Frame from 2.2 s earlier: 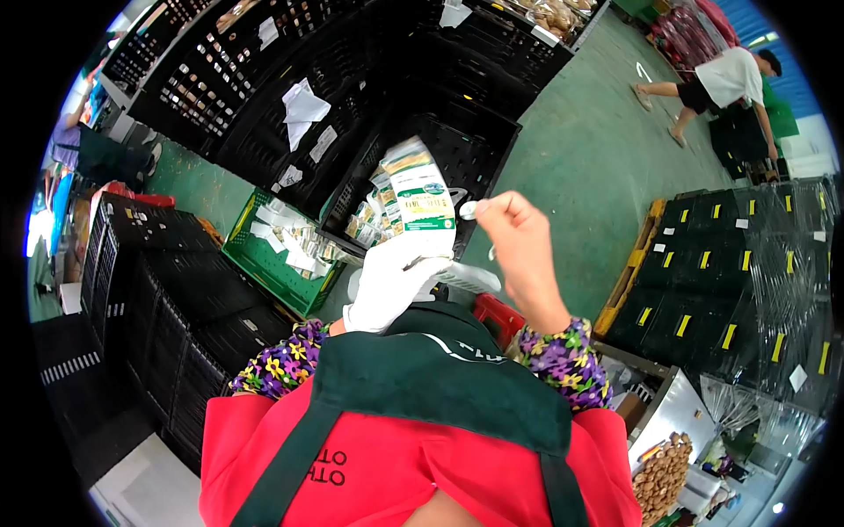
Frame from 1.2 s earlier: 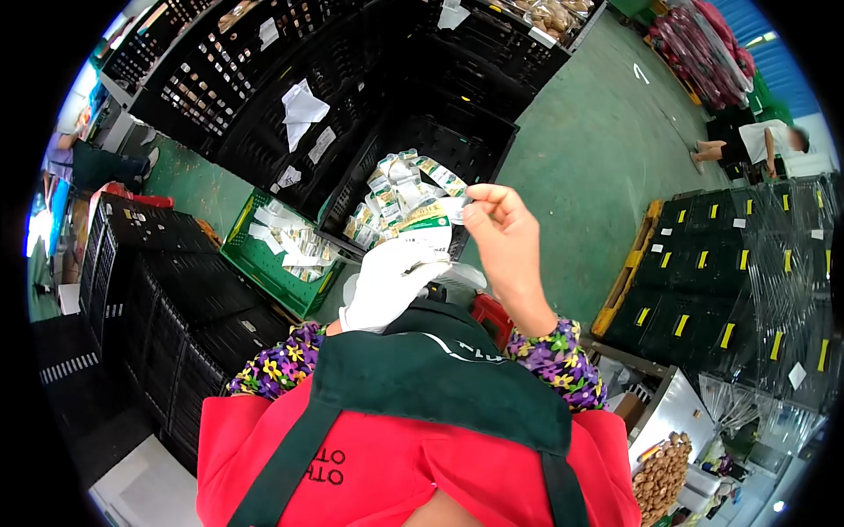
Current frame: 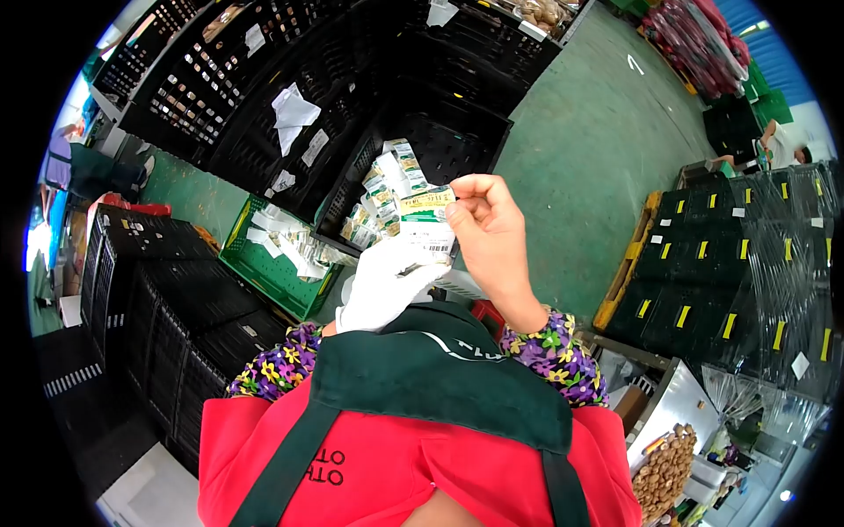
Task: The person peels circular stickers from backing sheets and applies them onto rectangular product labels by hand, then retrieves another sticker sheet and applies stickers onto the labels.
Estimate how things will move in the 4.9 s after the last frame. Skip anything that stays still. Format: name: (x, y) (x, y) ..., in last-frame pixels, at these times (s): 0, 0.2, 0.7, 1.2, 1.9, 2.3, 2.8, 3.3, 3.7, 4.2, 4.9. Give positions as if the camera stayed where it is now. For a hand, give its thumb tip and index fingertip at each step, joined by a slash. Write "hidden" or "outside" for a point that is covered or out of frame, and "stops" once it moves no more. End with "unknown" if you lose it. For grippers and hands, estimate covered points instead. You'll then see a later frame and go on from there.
strip of green and white product labels: (427, 219) (420, 216) (404, 222) (410, 228) (409, 219) (412, 221) (360, 181) (404, 179) (385, 174) (395, 192) (430, 201)
folded white sticker backing sheet: (455, 282) (455, 279) (422, 277) (431, 279) (448, 280) (447, 264) (425, 259) (448, 252) (436, 252) (431, 256) (459, 260)
left hand: (440, 270)/(437, 260) (436, 271)/(434, 257) (417, 248)/(419, 233) (420, 259)/(419, 249) (433, 271)/(432, 259) (438, 273)/(444, 258) (364, 199)/(368, 195) (382, 195)/(386, 193) (374, 196)/(378, 189) (398, 211)/(401, 204) (442, 246)/(448, 235)
right hand: (446, 209)/(452, 191) (463, 206)/(469, 191) (453, 223)/(452, 216) (444, 223)/(457, 176) (437, 209)/(443, 213) (447, 205)/(444, 187) (500, 236)/(506, 208) (526, 221)/(521, 229) (512, 216)/(511, 228) (513, 231)/(513, 220) (447, 159)/(443, 167)

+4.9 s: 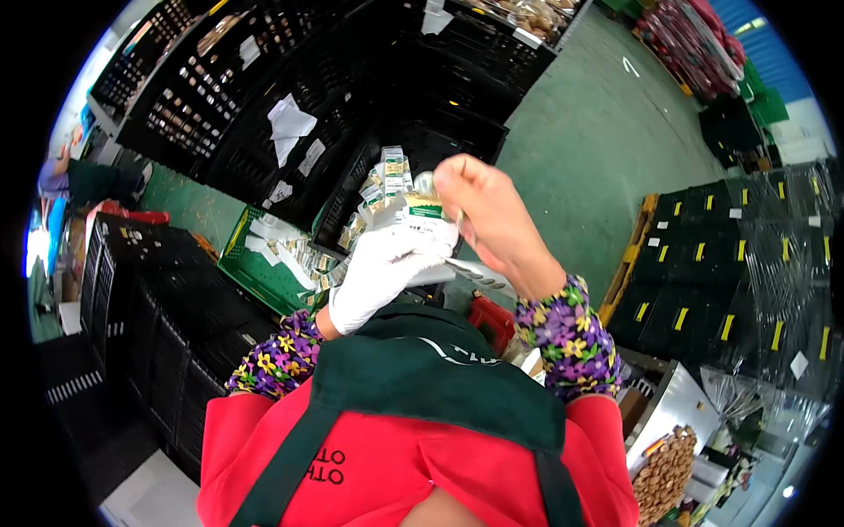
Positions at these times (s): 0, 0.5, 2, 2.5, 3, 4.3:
strip of green and white product labels: (422, 215) (409, 216) (421, 200) (405, 224) (409, 229) (391, 206)
folded white sticker backing sheet: (451, 271) (430, 273) (440, 285) (426, 287) (425, 292) (421, 275)
left hand: (434, 258)/(440, 248) (426, 258)/(429, 244) (435, 275)/(436, 263) (425, 271)/(426, 262) (422, 272)/(425, 260) (386, 221)/(388, 216)
right hand: (437, 173)/(434, 182) (449, 204)/(450, 215) (454, 194)/(459, 211) (434, 234)/(437, 210) (435, 232)/(445, 209) (459, 252)/(466, 252)

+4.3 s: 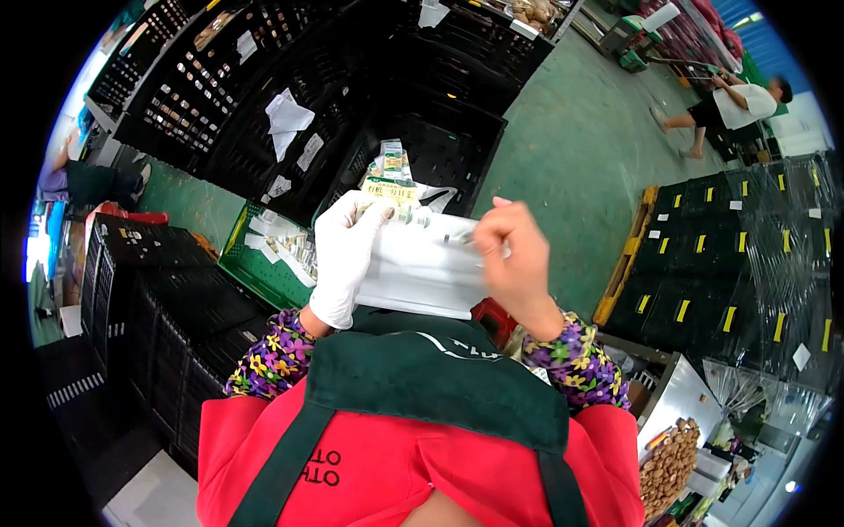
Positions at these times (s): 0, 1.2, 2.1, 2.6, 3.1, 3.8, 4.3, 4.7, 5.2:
strip of green and white product labels: (390, 195) (427, 220) (397, 203) (441, 190) (401, 208) (418, 192) (406, 223) (379, 202) (396, 201)
folded white sticker backing sheet: (422, 263) (455, 284) (432, 269) (458, 295) (426, 273) (447, 286) (432, 277) (410, 264) (415, 263)
left hand: (385, 210)/(387, 205) (438, 267)/(441, 258) (426, 261)/(426, 245) (436, 283)/(436, 277) (425, 257)/(426, 243) (428, 274)/(429, 260) (425, 262)/(427, 245) (394, 230)/(400, 221) (406, 223)/(409, 216)
right hand: (460, 239)/(467, 239) (438, 171)/(438, 185) (439, 193)/(445, 206) (464, 155)/(463, 168) (424, 218)/(429, 205) (475, 164)/(476, 154) (438, 213)/(442, 193) (451, 233)/(461, 208) (440, 220)/(442, 212)

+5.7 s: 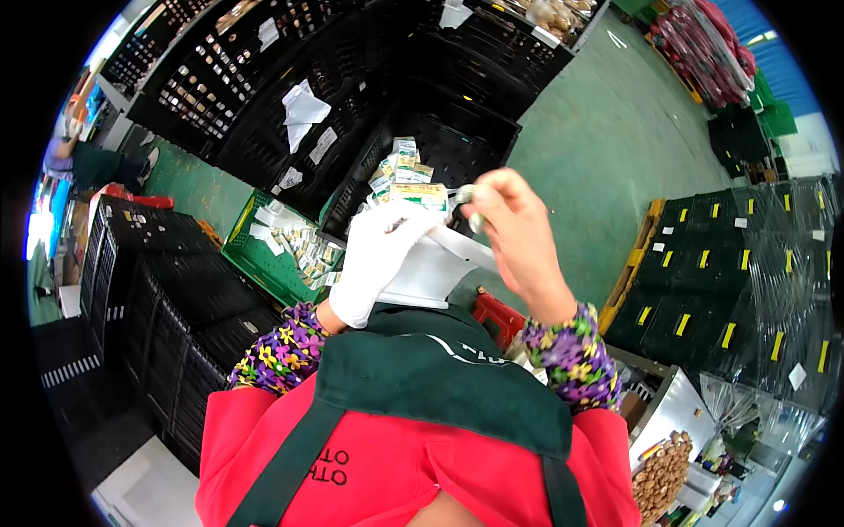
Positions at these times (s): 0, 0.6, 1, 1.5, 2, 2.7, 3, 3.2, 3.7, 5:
strip of green and white product labels: (418, 200) (451, 211) (424, 213) (430, 210) (462, 202) (418, 217) (454, 201) (447, 193) (420, 222) (440, 204)
folded white sticker backing sheet: (433, 267) (469, 299) (449, 269) (440, 278) (463, 310) (454, 276) (451, 303) (453, 296) (459, 276) (467, 287)
left hand: (428, 221)/(435, 219) (452, 274)/(463, 269) (440, 253)/(444, 240) (443, 262)/(445, 251) (453, 294)/(456, 286) (439, 273)/(445, 261) (449, 296)/(451, 287) (440, 275)/(441, 267) (444, 279)/(448, 265) (436, 272)/(442, 264)
right hand: (481, 185)/(480, 192) (462, 160)/(461, 168) (466, 198)/(470, 212) (432, 225)/(445, 225) (499, 141)/(486, 156) (458, 205)/(469, 201) (473, 160)/(462, 158) (490, 171)/(489, 156) (450, 215)/(451, 193) (459, 181)/(482, 140)

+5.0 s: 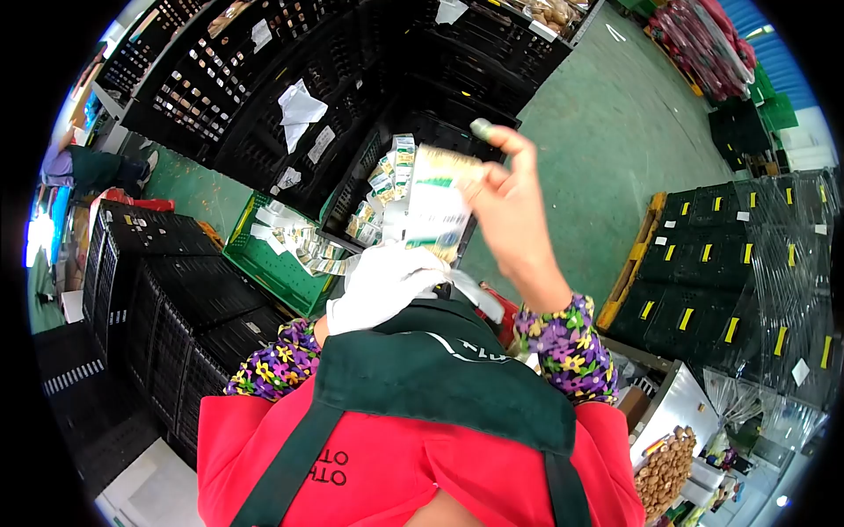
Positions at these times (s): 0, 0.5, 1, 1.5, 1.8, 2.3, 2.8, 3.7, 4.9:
strip of green and white product labels: (439, 204) (415, 215) (434, 233) (473, 224) (496, 262) (533, 333) (537, 339) (533, 352) (535, 365)
folded white sticker backing sheet: (468, 289) (440, 278) (458, 285) (470, 290) (472, 314) (505, 372) (514, 379) (503, 393) (503, 401)
full sheet of round green stickers: hidden hidden hidden (555, 393) (555, 393) (543, 383) (548, 382) (542, 370) (555, 357)
left hand: (436, 273)/(442, 265) (441, 261)/(442, 250) (445, 282)/(453, 271) (459, 224)/(460, 229) (491, 262)/(486, 266) (523, 345)/(516, 347) (527, 354)/(522, 357) (521, 366)/(516, 368) (523, 378)/(518, 378)
right hand: (458, 180)/(481, 138) (445, 220)/(447, 226) (459, 234)/(470, 194) (494, 332)/(500, 323) (514, 404)/(512, 403) (566, 403)/(565, 404) (578, 394)/(576, 392) (559, 382)/(550, 385) (572, 386)/(562, 386)

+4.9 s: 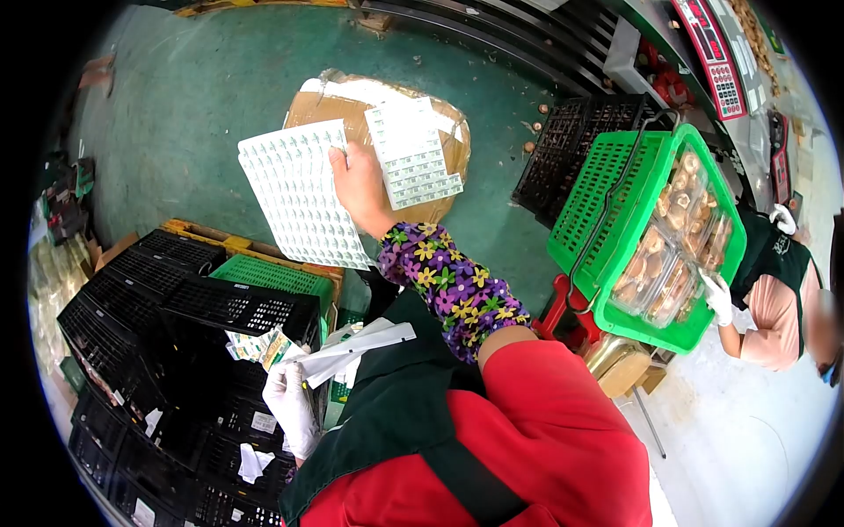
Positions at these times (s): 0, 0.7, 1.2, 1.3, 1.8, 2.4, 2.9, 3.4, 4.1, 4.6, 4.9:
strip of green and white product labels: (274, 348) (275, 349) (269, 356) (271, 356) (260, 360) (235, 430) (249, 461) (282, 451) (326, 433) (308, 435) (264, 451)
folded white sticker backing sheet: (350, 349) (350, 347) (342, 354) (342, 354) (330, 359) (242, 390) (243, 302) (247, 458) (380, 498) (387, 502) hidden
full sheet of round green stickers: (303, 192) (304, 197) (330, 183) (334, 176) (355, 167) stops
left hand: (295, 364)/(300, 362) (296, 361)/(302, 358) (293, 369)/(300, 368) (296, 370)/(302, 369) (280, 369)/(287, 366) (242, 429)/(241, 419) (256, 459)/(255, 453) (291, 451)/(290, 445) (327, 436)/(328, 430) (301, 431)/(297, 426) (281, 458)/(277, 451)
right hand: (331, 151)/(343, 162) (327, 156)/(336, 163) (342, 138)/(355, 147) (349, 128)/(362, 136) (301, 244)/(299, 234) (240, 335)/(254, 337) (269, 266)/(267, 253) (255, 438)/(252, 432) (384, 489)/(387, 487) (306, 450)/(308, 447) (202, 348)/(207, 344)

